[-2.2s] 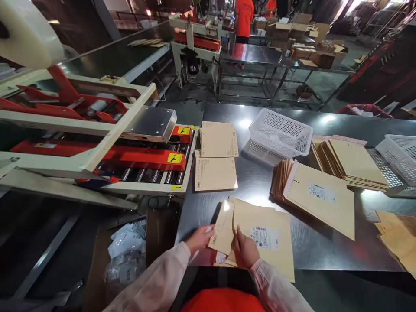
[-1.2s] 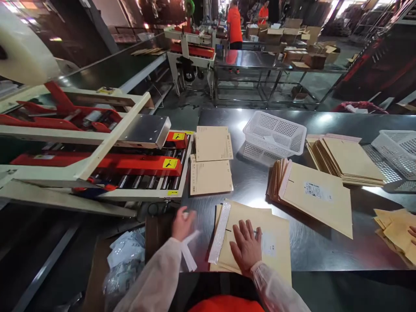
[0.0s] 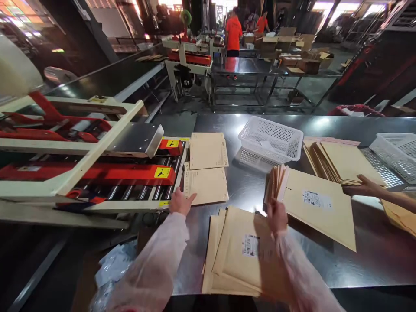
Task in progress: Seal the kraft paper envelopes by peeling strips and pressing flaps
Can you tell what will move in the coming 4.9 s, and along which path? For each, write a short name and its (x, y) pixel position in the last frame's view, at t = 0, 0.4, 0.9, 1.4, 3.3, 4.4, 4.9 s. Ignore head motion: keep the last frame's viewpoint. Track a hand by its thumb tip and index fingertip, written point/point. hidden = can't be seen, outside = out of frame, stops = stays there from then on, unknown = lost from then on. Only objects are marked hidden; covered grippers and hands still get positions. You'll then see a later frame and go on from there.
kraft padded envelope with label: (317, 205) (326, 215) (267, 245) (253, 253) (252, 255) (256, 254) (254, 250)
flat tan printed packet: (207, 185) (199, 190) (200, 251) hidden hidden hidden hidden
kraft padded envelope with label: hidden hidden (314, 211) (314, 211) (314, 211) (314, 211) (297, 232)
bunch of white backing strips: (185, 225) (170, 230) (154, 278) hidden (166, 272) (196, 258) (184, 216)
left hand: (194, 195)/(178, 191) (182, 194)/(179, 194) (183, 241)/(184, 242) unknown
right hand: (267, 205)/(269, 199) (290, 195)/(289, 197) (234, 257)/(231, 237) (222, 259)/(219, 239) (238, 251)/(238, 236) (255, 227)/(253, 219) unknown

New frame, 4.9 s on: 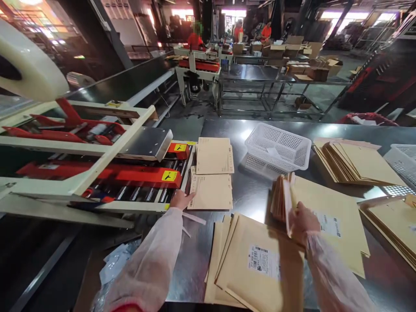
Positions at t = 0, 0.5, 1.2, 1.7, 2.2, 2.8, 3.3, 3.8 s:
kraft padded envelope with label: (307, 246) (286, 270) (275, 275) (261, 273) (261, 267) (265, 270) stops
flat tan printed packet: (211, 192) (208, 219) (233, 255) hidden hidden hidden hidden hidden
kraft padded envelope with label: hidden (326, 214) (326, 214) (326, 214) (326, 214) (326, 214) (326, 214) (335, 222)
bunch of white backing strips: (190, 221) (175, 269) (185, 248) (190, 237) (187, 271) (213, 223) (173, 236) (181, 235)
left hand: (195, 195)/(188, 195) (189, 230)/(188, 229) (230, 266)/(236, 266) (224, 227)/(226, 229) (199, 224)/(194, 225) (248, 217)/(246, 218) (204, 223)/(201, 220) (194, 206)/(193, 209)

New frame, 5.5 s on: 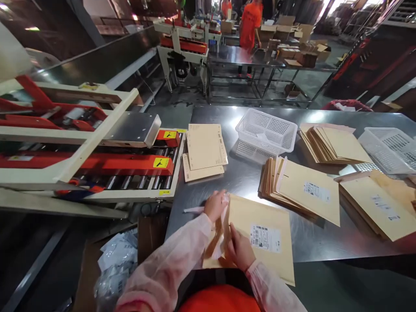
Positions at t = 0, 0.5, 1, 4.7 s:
kraft padded envelope with label: (311, 192) (311, 192) (311, 192) (268, 233)
bunch of white backing strips: (194, 210) (214, 209) (214, 260) hidden
left hand: (226, 203)/(227, 196) (210, 192)/(213, 194) (229, 223)/(227, 213) (207, 198)/(201, 196)
right hand: (230, 240)/(226, 224) (242, 226)/(247, 212) (238, 228)/(237, 216) (241, 238)/(241, 221)

